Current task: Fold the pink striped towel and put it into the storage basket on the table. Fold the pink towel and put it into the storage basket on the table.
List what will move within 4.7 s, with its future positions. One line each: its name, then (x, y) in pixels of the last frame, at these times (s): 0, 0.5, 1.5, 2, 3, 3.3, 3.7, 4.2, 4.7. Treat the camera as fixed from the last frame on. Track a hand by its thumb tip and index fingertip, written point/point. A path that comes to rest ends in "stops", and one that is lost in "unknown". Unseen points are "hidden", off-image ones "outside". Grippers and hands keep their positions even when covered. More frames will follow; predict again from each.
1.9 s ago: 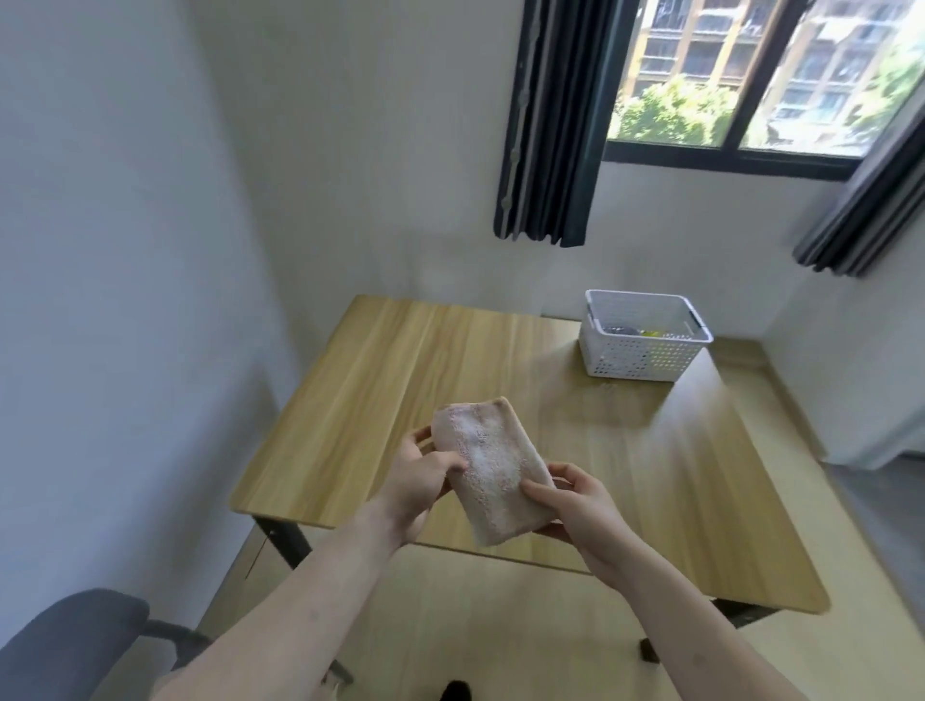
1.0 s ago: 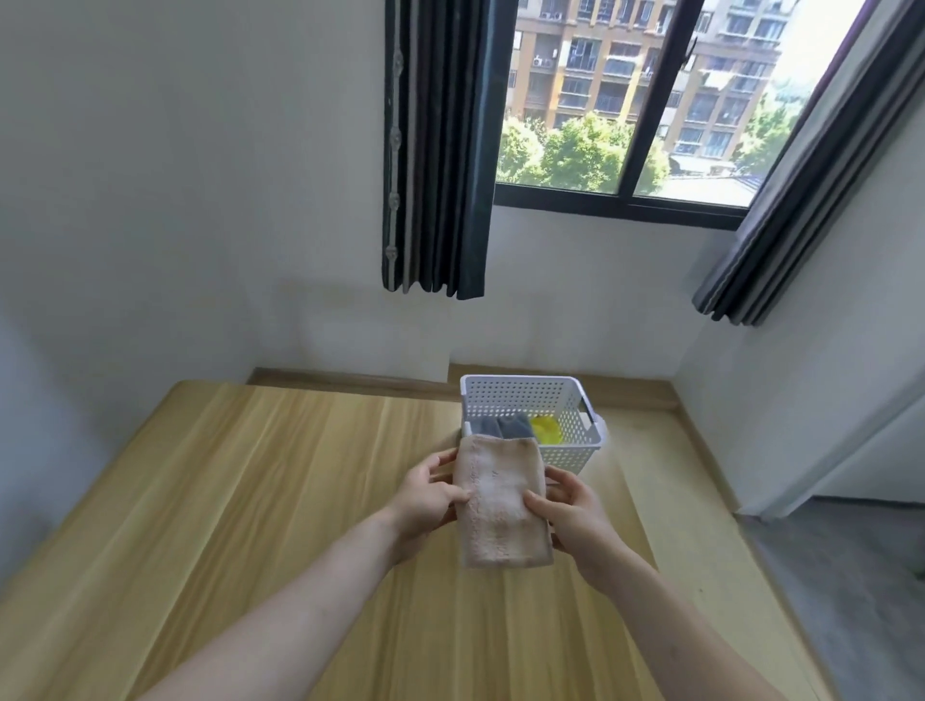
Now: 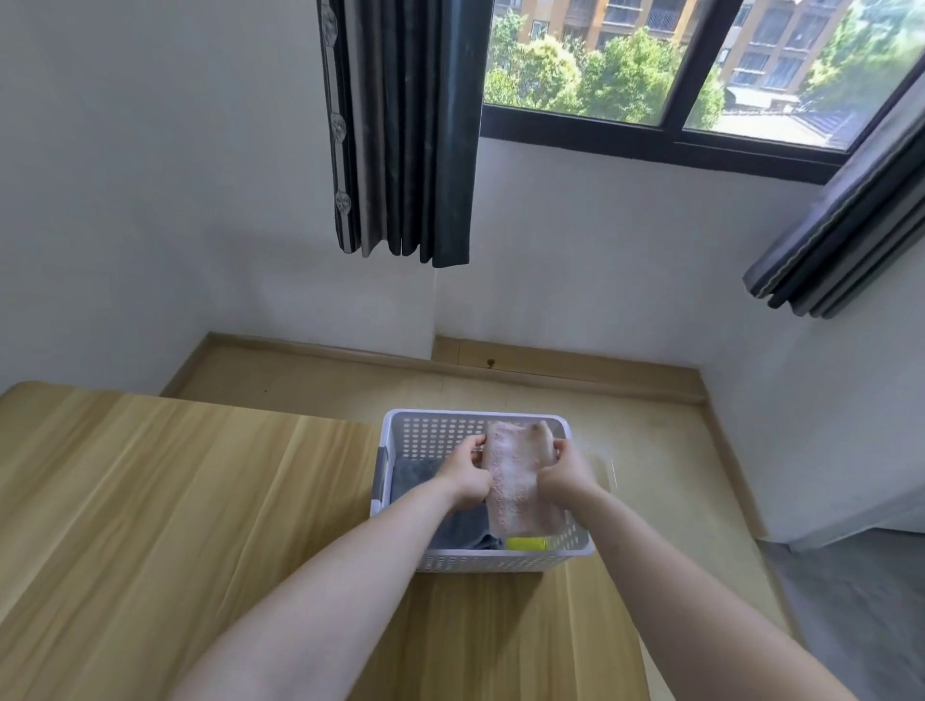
pink striped towel: (520, 478) (503, 490) (518, 496) (518, 496) hidden hidden hidden hidden hidden
left hand: (494, 484)/(487, 443) (503, 506)/(492, 461) (363, 551)/(391, 518) outside unknown
right hand: (552, 474)/(551, 446) (496, 533)/(508, 469) (432, 530)/(431, 484) outside unknown

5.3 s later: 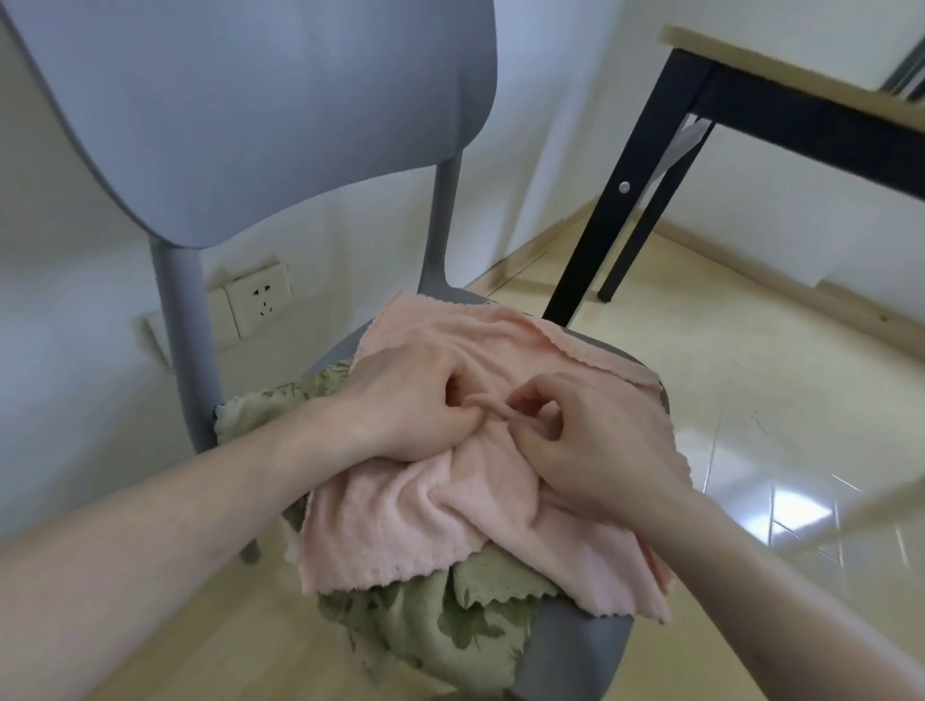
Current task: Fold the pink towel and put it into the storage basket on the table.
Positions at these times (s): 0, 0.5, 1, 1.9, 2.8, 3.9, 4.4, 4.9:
plain pink towel: (494, 451) (509, 451) (562, 430) (754, 225) outside (541, 432) (531, 436) (534, 498)
left hand: (485, 403)/(450, 407) (463, 559)/(426, 510) (407, 396)/(424, 409) unknown
right hand: (511, 414)/(508, 407) (555, 564)/(564, 528) (665, 475)/(664, 484) outside outside (821, 267)/(792, 275) (807, 357)/(780, 373) (760, 588)/(730, 589)

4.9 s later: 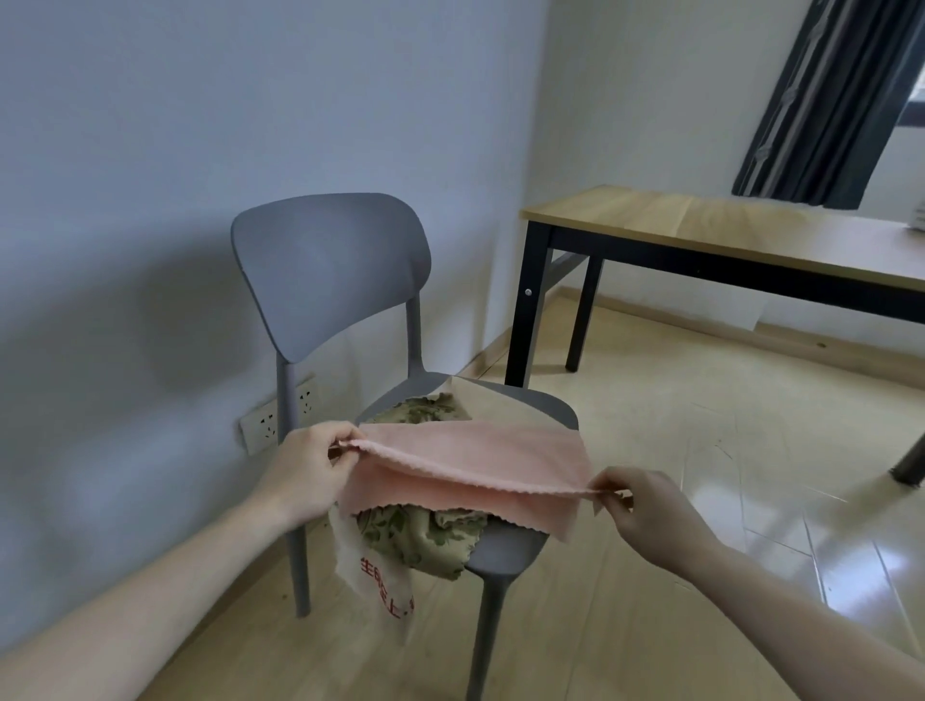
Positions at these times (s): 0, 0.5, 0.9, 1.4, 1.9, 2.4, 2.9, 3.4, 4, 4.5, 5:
plain pink towel: (470, 463) (470, 470) (467, 473) (470, 469) (473, 472) (481, 472) (484, 464) (410, 471) (414, 463) (430, 453) (465, 483)
left hand: (359, 447)/(373, 445) (347, 468)/(356, 465) (363, 472)/(373, 468) (442, 489)/(438, 441) (465, 492)/(460, 452) (466, 491)/(460, 451) (436, 473)/(437, 448) (329, 433)/(348, 427) (404, 480)/(403, 426) (384, 471)/(421, 451) (438, 513)/(463, 505)
right hand: (608, 498)/(590, 500) (600, 525)/(590, 528) (577, 504)/(563, 495) (565, 479)/(558, 467) (568, 456)/(582, 454) (576, 456)/(569, 459) (557, 417)/(551, 422) (395, 392)/(404, 366) (460, 425)/(473, 400) (457, 444)/(465, 435) (489, 460)/(499, 452)

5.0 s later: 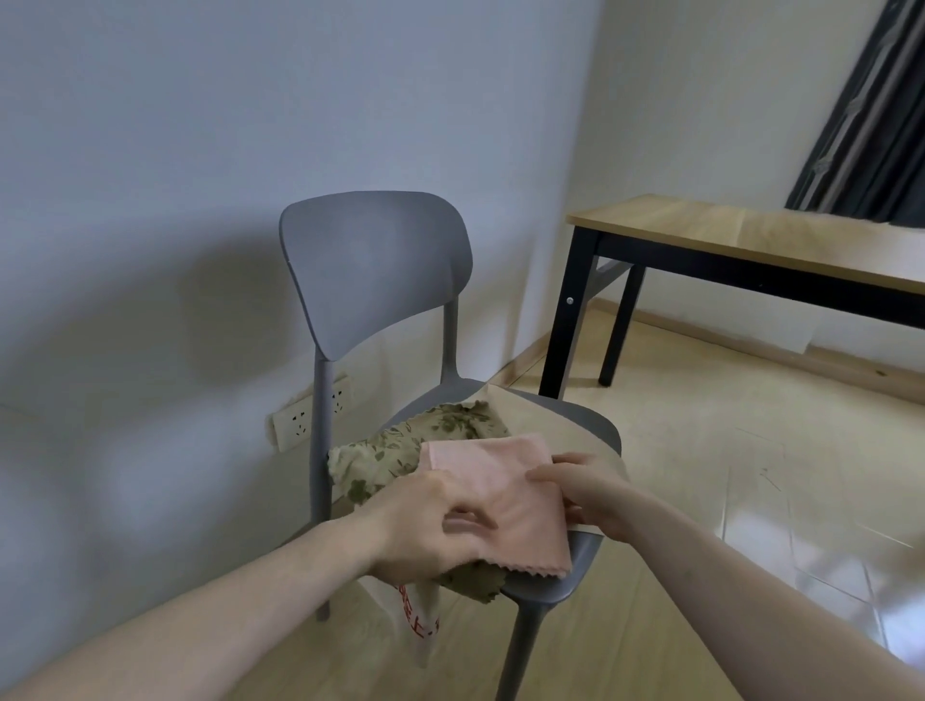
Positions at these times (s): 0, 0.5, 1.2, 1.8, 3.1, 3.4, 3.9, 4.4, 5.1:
plain pink towel: (503, 499) (496, 501) (491, 476) (500, 494) (500, 449) (507, 439) (531, 368) outside outside
left hand: (476, 530)/(501, 523) (454, 482)/(432, 426) (421, 462)/(444, 450) (456, 452)/(461, 461) (461, 417)/(445, 410) (492, 390)/(488, 393) (515, 392)/(512, 396) (763, 83)/(751, 87) outside
right hand: (528, 475)/(537, 467) (538, 469)/(520, 447) (548, 469)/(539, 460) (557, 468)/(541, 485) (529, 472)/(537, 457) (522, 440)/(527, 423) (539, 382)/(537, 373) (822, 71)/(805, 96) outside

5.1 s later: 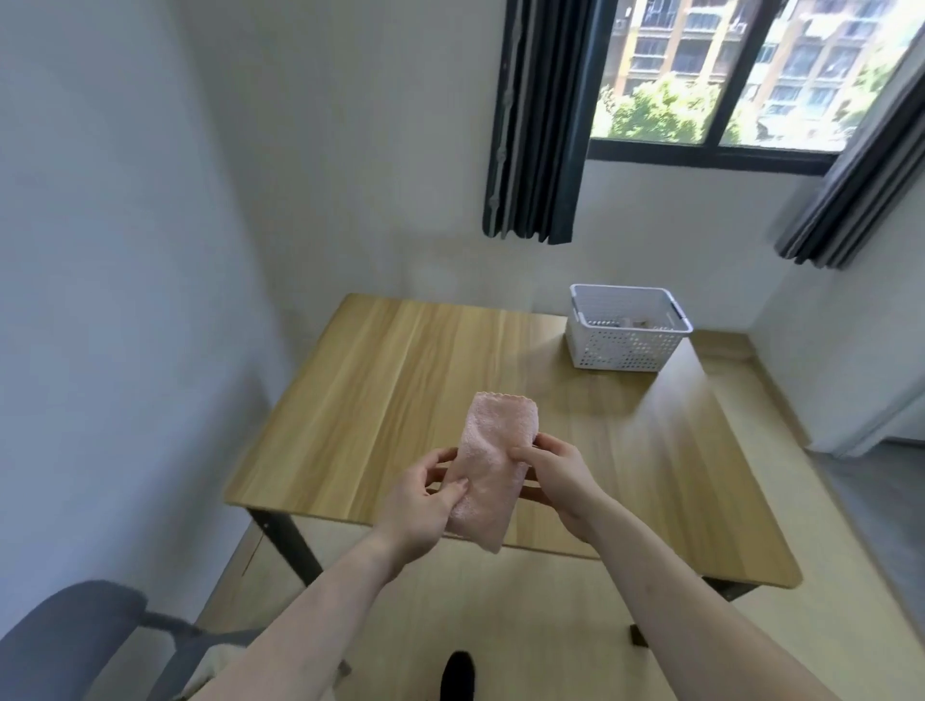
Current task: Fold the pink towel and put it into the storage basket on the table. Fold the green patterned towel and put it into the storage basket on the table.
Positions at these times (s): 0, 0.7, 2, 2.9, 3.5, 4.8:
plain pink towel: (491, 467) (632, 330) (654, 298) (655, 305) (678, 282) hidden
left hand: (466, 477)/(467, 453) (612, 342)/(608, 335) (642, 307)/(640, 311) (623, 318)/(622, 320) (562, 352)/(559, 342) outside
right hand: (513, 456)/(502, 451) (638, 331)/(641, 327) (657, 302)/(652, 304) (643, 325)/(642, 318) (612, 342)/(594, 319) outside/(236, 695)

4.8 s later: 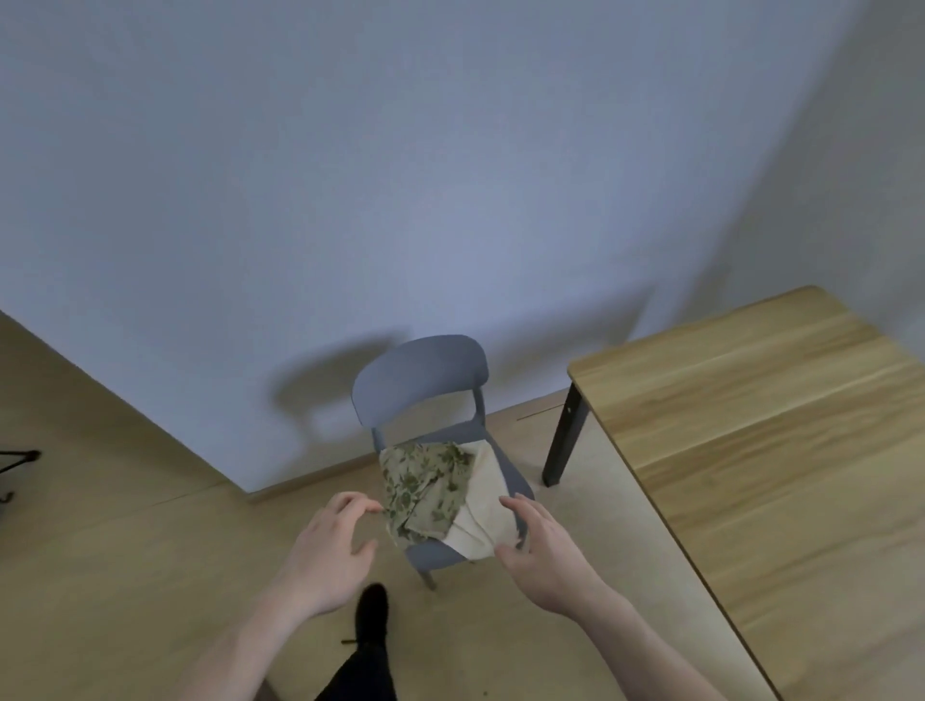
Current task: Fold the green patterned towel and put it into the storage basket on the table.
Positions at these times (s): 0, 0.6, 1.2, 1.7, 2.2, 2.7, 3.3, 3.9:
green floral patterned towel: (425, 489) (425, 489) (425, 489) (423, 490) (421, 492) (396, 497) (349, 514) (371, 510)
left hand: (378, 535)/(385, 506) (385, 451)/(398, 442) (456, 450)/(468, 437) (464, 450)/(465, 452) (462, 449)/(465, 450) (444, 429)/(442, 437) (382, 427)/(378, 441) (392, 421)/(397, 429)
right hand: (499, 540)/(505, 491) (432, 477)/(447, 455) (468, 473)/(474, 465) (465, 475)/(468, 470) (459, 481)/(468, 473) (438, 487)/(458, 474) (454, 491)/(453, 492) (474, 484)/(478, 478)

